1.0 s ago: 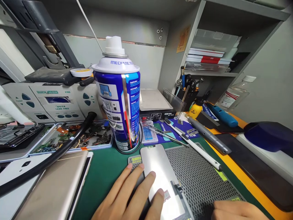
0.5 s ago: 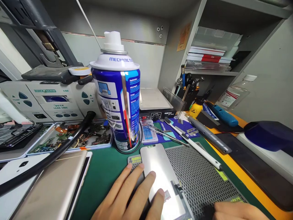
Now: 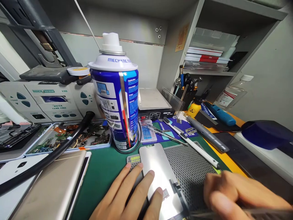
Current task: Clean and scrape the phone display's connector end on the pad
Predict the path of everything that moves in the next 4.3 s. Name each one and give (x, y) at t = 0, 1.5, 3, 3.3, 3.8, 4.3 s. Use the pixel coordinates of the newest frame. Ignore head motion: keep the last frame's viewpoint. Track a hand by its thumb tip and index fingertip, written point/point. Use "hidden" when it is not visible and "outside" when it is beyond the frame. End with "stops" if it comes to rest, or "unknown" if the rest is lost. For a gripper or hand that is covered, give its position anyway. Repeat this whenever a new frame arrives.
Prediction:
left hand: (139, 198)/(157, 192) (147, 201)/(156, 191) (146, 202)/(156, 193) (146, 204)/(157, 192) stops

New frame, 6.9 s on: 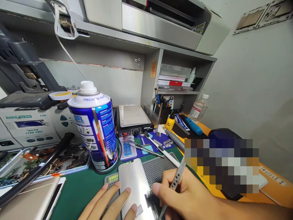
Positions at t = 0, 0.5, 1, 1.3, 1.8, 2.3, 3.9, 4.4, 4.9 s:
perforated metal tweezers: (174, 185) (178, 166) (183, 131) (181, 132) (188, 126) (197, 146) hidden outside (181, 174)
right hand: (146, 186)/(164, 204) (156, 157)/(167, 175) (173, 127)/(174, 134) (169, 128)/(168, 133) (173, 123)/(173, 129) (168, 143)/(178, 149) unknown

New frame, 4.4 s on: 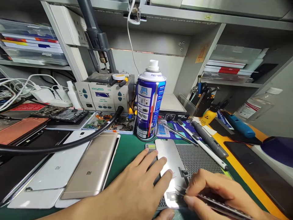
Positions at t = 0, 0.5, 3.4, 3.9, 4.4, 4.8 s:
perforated metal tweezers: (213, 204) (229, 165) hidden hidden hidden hidden
right hand: (187, 194)/(194, 208) (206, 147)/(198, 145) (190, 122)/(191, 118) (194, 133)/(195, 129) (188, 136)/(191, 133) (186, 130)/(189, 129)

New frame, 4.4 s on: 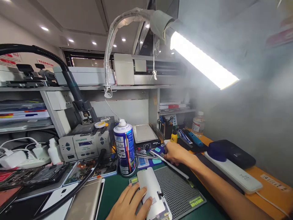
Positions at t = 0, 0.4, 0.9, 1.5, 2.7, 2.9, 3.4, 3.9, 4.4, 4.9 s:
small gray scraper blade: hidden hidden (160, 201) (161, 208) stops
left hand: (146, 214)/(149, 200) outside/(151, 199) outside/(151, 199) outside/(151, 200) outside/(151, 198) outside/(151, 197) outside/(151, 198) outside/(151, 198) outside/(151, 198) outside/(150, 198)
right hand: (163, 159)/(165, 156) (160, 154)/(163, 152) (156, 198)/(162, 204) (162, 204)/(159, 206) (160, 203)/(159, 206) (160, 203)/(159, 206) (160, 202)/(159, 205) (160, 203)/(159, 205) (162, 206)/(160, 209) (160, 202)/(158, 207)

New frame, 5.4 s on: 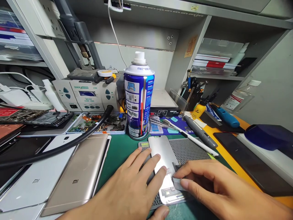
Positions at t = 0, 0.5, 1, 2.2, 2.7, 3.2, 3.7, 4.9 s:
right hand: (180, 179)/(174, 178) (181, 180)/(174, 179) (182, 182)/(175, 180) (180, 183)/(174, 181) (181, 184)/(174, 183) (182, 187)/(175, 183) (182, 190)/(174, 184) (184, 192)/(174, 182)

